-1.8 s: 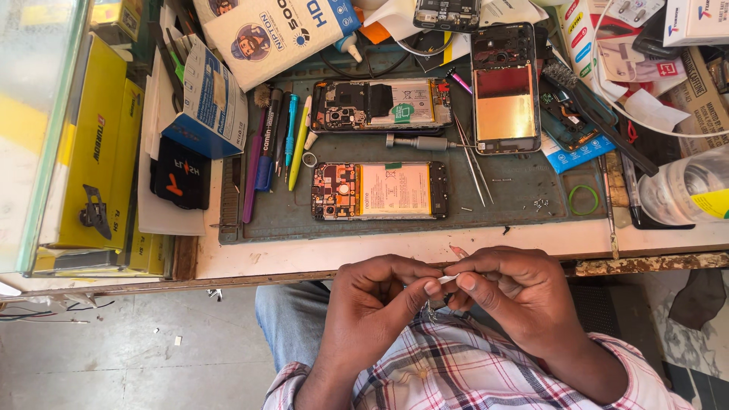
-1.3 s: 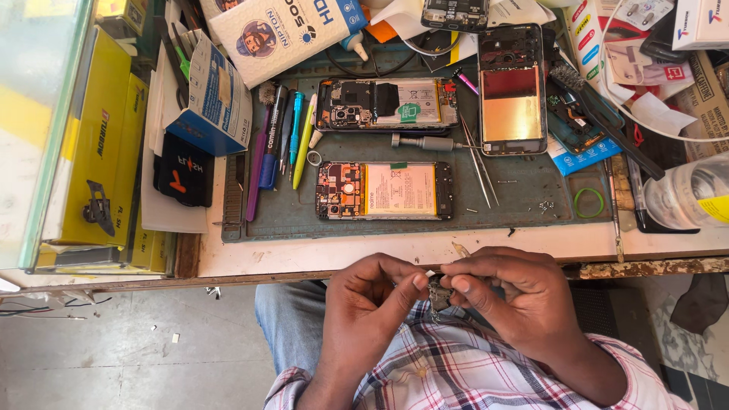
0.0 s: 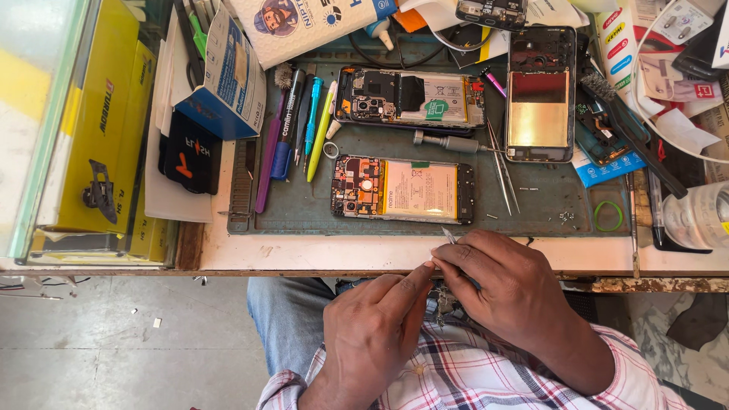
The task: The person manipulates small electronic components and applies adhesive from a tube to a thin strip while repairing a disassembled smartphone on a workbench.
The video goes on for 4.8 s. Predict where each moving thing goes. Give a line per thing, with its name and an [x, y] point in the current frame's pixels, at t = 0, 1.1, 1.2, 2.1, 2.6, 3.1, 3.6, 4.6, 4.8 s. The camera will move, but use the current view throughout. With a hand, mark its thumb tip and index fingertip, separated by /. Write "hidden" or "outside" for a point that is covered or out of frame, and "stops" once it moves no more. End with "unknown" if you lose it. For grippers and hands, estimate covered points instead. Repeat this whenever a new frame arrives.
metal scalpel blade: [450, 237] [433, 244] [427, 248] [407, 241] [410, 238] [413, 236] [413, 233] [414, 245] [415, 247]
tiny thin phone strip: [433, 261] [416, 253] [417, 253] [423, 258] [425, 262] [426, 269] stops
left hand: [423, 290]/[427, 262] [400, 304]/[408, 253] [401, 307]/[407, 253] [407, 328]/[415, 256] [408, 324]/[418, 261] [402, 329]/[420, 271] [405, 320]/[421, 274] stops
right hand: [444, 268]/[442, 252] [461, 259]/[443, 232] [454, 260]/[439, 233] [441, 264]/[431, 245] [440, 267]/[433, 248] [444, 273]/[434, 251] [442, 269]/[434, 249] [456, 289]/[441, 267] [459, 289]/[436, 264]

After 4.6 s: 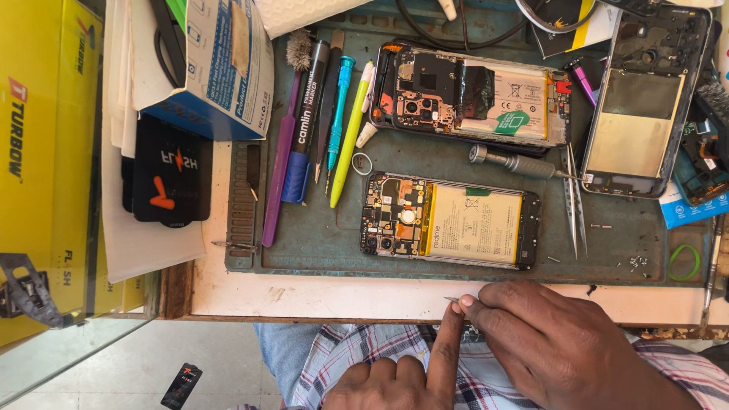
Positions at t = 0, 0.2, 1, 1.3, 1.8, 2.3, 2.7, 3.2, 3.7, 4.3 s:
metal scalpel blade: [453, 298] [454, 300] [448, 303] [467, 298] [484, 308] [494, 316] [504, 324] stops
tiny thin phone strip: [454, 301] [455, 302] [451, 302] [454, 303] hidden hidden hidden [530, 357] [515, 347] [522, 362]
left hand: [420, 363]/[451, 309] [422, 363]/[451, 311] [421, 360]/[444, 299] [422, 356]/[443, 300] [427, 343]/[424, 334] [331, 310]/[328, 298] [364, 301]/[364, 274] [532, 389]/[524, 372] [514, 365]/[507, 350] [515, 373]/[508, 357]
right hand: [488, 336]/[477, 313] [491, 335]/[470, 306] [486, 333]/[466, 304] [494, 316]/[488, 297] [505, 315]/[500, 299] [469, 316]/[479, 309] [514, 331]/[513, 324] [541, 349]/[528, 335] [530, 357]/[524, 333] [533, 378]/[542, 363]

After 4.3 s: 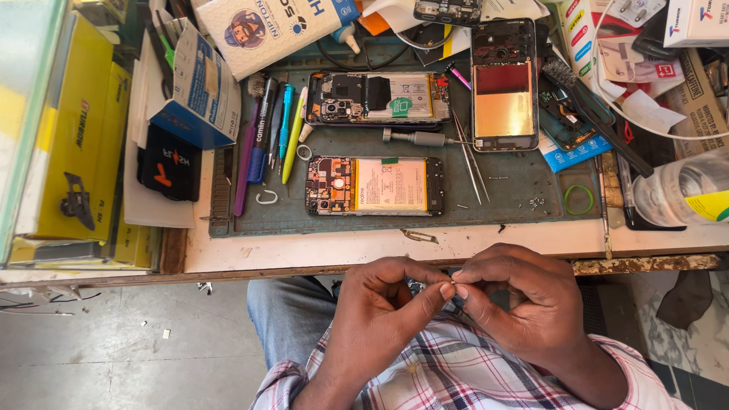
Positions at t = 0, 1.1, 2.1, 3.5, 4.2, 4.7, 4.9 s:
tiny thin phone strip: [452, 281] [513, 249] [462, 270] [456, 269] stops
tiny metal pin: [462, 206] hidden [459, 268] hidden hidden hidden hidden
left hand: [448, 291]/[445, 284] [458, 211]/[461, 212] [453, 271]/[462, 274] [445, 277]/[455, 283] [441, 266]/[452, 278] [443, 269]/[447, 285] [442, 269]/[447, 285]
right hand: [462, 291]/[465, 276] [519, 258]/[522, 249] [470, 278]/[474, 266] [454, 281]/[461, 269] [459, 277]/[467, 262] stops

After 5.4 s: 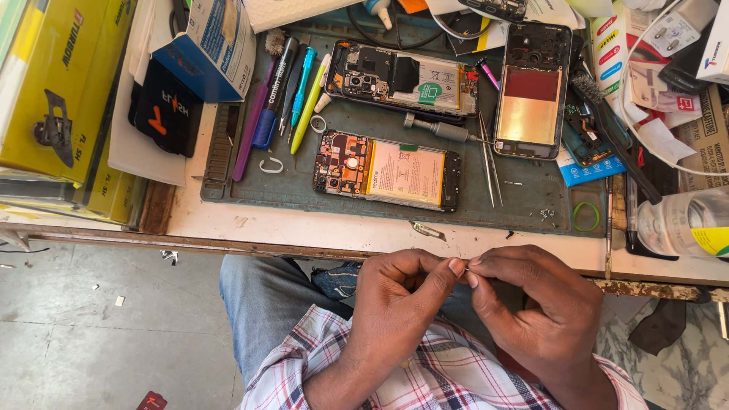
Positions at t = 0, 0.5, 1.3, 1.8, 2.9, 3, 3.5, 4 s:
left hand: [457, 265]/[459, 282] [463, 274]/[468, 270] [457, 277]/[462, 272] [456, 278]/[462, 271] [454, 278]/[461, 278] [453, 279]/[460, 277] [458, 287]/[458, 279] [450, 283]/[450, 278]
right hand: [474, 278]/[479, 263] [479, 281]/[485, 267] [478, 283]/[479, 268] [474, 279]/[482, 266] [463, 283]/[481, 272] [464, 283]/[482, 272] [457, 287]/[479, 273] [462, 292]/[476, 276]

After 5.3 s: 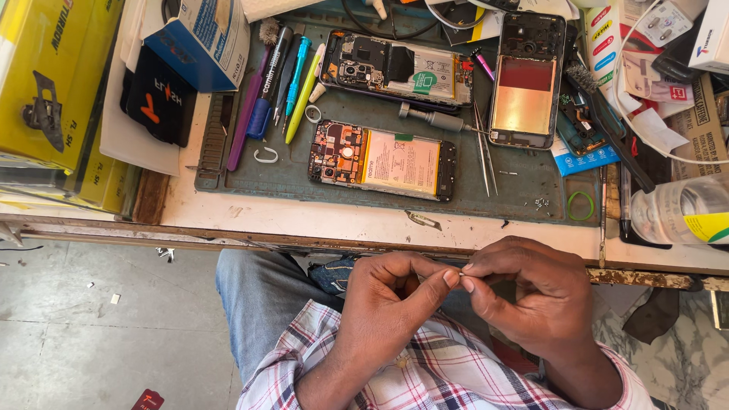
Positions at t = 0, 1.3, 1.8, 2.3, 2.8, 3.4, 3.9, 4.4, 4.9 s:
left hand: [450, 278]/[453, 283] [451, 287]/[458, 273] [446, 280]/[442, 272] [445, 284]/[444, 275] [445, 283]/[440, 275] [443, 284]/[441, 279] [440, 285]/[437, 277] [437, 284]/[439, 277] [438, 287]/[443, 276]
right hand: [468, 283]/[475, 272] [481, 284]/[474, 279] [467, 291]/[466, 272] [463, 291]/[469, 277] [462, 290]/[466, 273] [458, 290]/[465, 272] [456, 293]/[461, 275] [460, 287]/[464, 273] [462, 289]/[466, 272]

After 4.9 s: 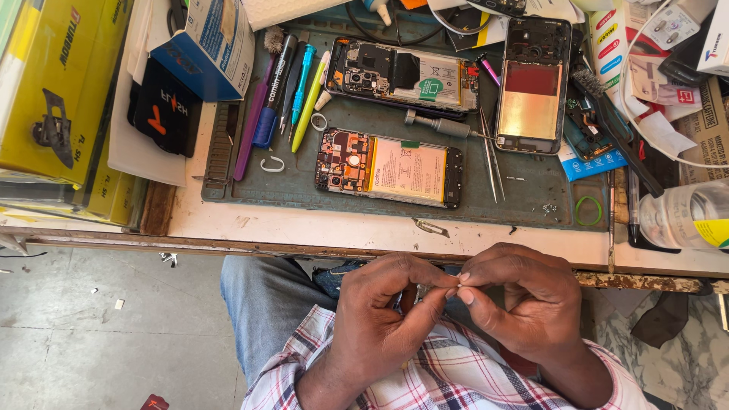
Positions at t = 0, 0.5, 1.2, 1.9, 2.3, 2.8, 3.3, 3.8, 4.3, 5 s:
tiny thin phone strip: [458, 285] [476, 279] [458, 247] [459, 246] [458, 247] [461, 244] [461, 245] [459, 268] [464, 284] [463, 288]
tiny metal pin: hidden [459, 280] [381, 233] [379, 234] [382, 233] [388, 235] stops
left hand: [443, 293]/[448, 282] [442, 289]/[444, 275] [370, 239]/[369, 232] [371, 244]/[365, 235] [375, 235]/[370, 232] [379, 237]/[375, 232] [372, 243]/[371, 233] [445, 277]/[441, 259] [457, 293]/[455, 281] [456, 295]/[451, 289]
right hand: [467, 295]/[471, 278] [481, 288]/[484, 275] [469, 259]/[470, 247] [468, 257]/[470, 247] [469, 257]/[470, 247] [469, 256]/[472, 246] [470, 258]/[472, 246] [467, 278]/[473, 266] [469, 294]/[477, 278] [468, 297]/[477, 286]

